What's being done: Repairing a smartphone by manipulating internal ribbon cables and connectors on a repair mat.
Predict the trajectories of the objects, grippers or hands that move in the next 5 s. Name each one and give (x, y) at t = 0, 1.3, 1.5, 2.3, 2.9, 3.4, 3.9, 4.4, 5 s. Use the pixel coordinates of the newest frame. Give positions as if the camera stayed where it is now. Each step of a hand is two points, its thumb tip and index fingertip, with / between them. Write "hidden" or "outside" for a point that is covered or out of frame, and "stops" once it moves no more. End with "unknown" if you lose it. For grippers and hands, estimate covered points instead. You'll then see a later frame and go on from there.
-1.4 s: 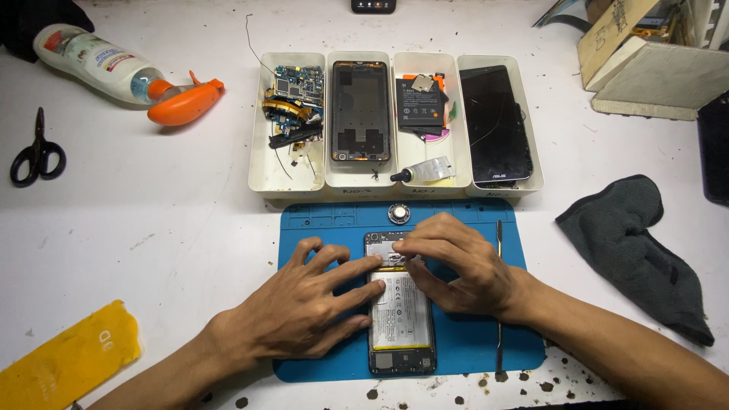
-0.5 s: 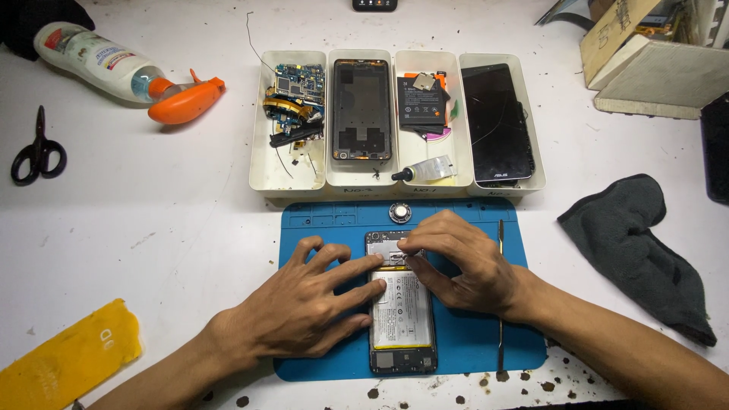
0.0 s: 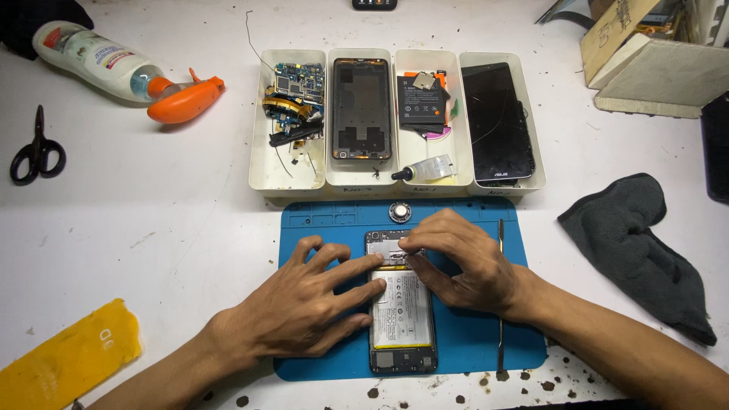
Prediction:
small black precision screwdriver: (412, 253) (413, 260) (411, 255) (411, 250) (402, 229) (371, 229) (416, 206) (449, 222) (454, 232)
left hand: (367, 321)/(381, 287) (368, 321)/(382, 287) (368, 321)/(382, 287) (372, 318)/(380, 267) (340, 265)/(342, 232) (349, 262)/(346, 213) (348, 262)/(350, 220) (340, 252)/(346, 219) (341, 250)/(325, 255)
right hand: (409, 257)/(404, 247) (405, 266)/(400, 248) (408, 259)/(402, 241) (415, 253)/(408, 233) (411, 236)/(409, 225) (385, 240)/(380, 230) (418, 204)/(413, 199) (452, 203)/(445, 191) (450, 213)/(444, 204)

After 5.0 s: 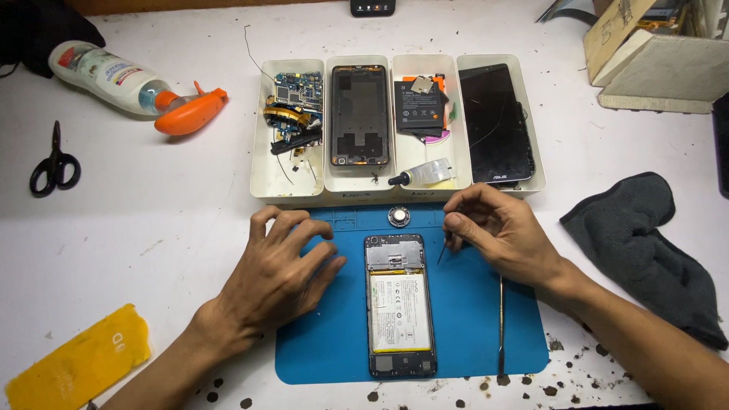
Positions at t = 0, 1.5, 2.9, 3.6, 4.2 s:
long metal pry tool: (501, 302) (501, 302) (495, 291) (502, 297) (502, 255)
left hand: (340, 256)/(325, 261) (370, 305)/(374, 282) stops
right hand: (448, 218)/(442, 209) (442, 249)/(434, 232) (488, 263)/(508, 276) (508, 257)/(510, 265) (479, 244)/(468, 253)

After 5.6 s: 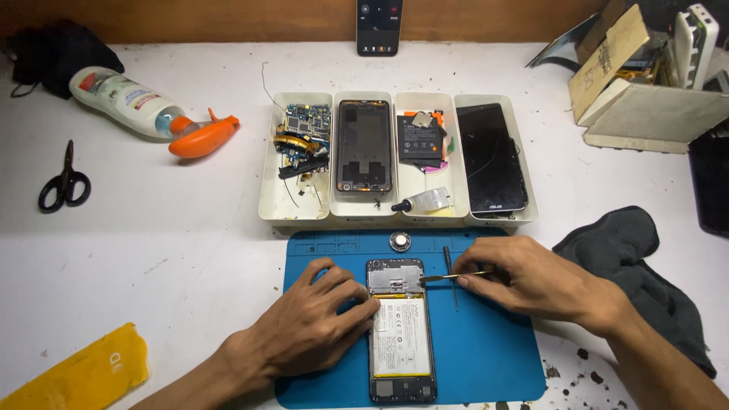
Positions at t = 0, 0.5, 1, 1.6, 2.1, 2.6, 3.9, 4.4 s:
left hand: (373, 326)/(378, 305) (374, 328)/(378, 305) (372, 328)/(382, 305) (372, 328)/(382, 305) (372, 327)/(382, 305) (371, 328)/(383, 305) (372, 328)/(382, 304) (369, 321)/(382, 286)

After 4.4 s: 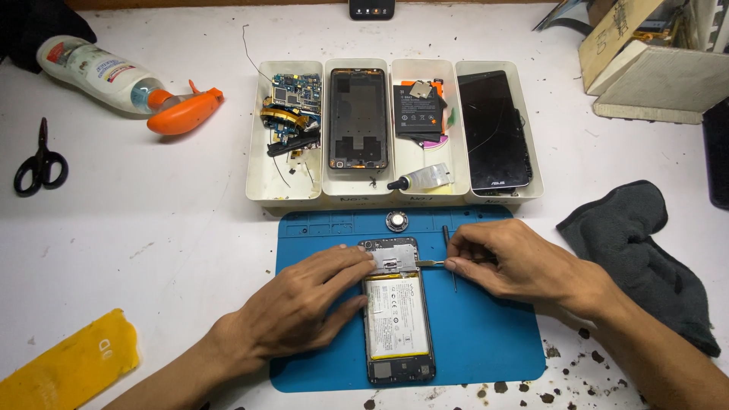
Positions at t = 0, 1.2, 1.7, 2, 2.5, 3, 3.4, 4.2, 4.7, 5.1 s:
left hand: (365, 304)/(378, 268) (362, 290)/(361, 243) (362, 290)/(361, 242) (361, 290)/(362, 243) (363, 291)/(362, 246) (396, 283)/(391, 257) (403, 274)/(402, 251) (404, 273)/(403, 249) (401, 274)/(403, 247) (375, 276)/(387, 240)

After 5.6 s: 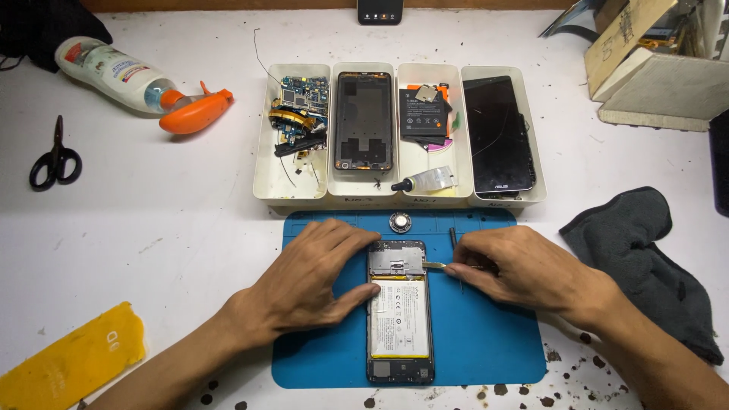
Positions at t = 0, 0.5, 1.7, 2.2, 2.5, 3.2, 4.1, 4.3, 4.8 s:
long metal pry tool: (490, 271) (508, 299) (520, 286) (499, 288) (504, 298) stops
left hand: (376, 288)/(381, 238) (376, 293)/(383, 255) (378, 294)/(371, 258) (378, 291)/(365, 284) (374, 292)/(378, 261) (346, 265)/(356, 259) (350, 269)/(369, 260) (353, 276)/(375, 271) (350, 280)/(371, 275)
right hand: (450, 265)/(455, 267) (466, 286)/(477, 283) (485, 248)/(500, 259) (474, 248)/(501, 261) (463, 253)/(475, 235) (462, 255)/(458, 234) (452, 251)/(448, 235) (452, 252)/(450, 235) (451, 251)/(454, 237)

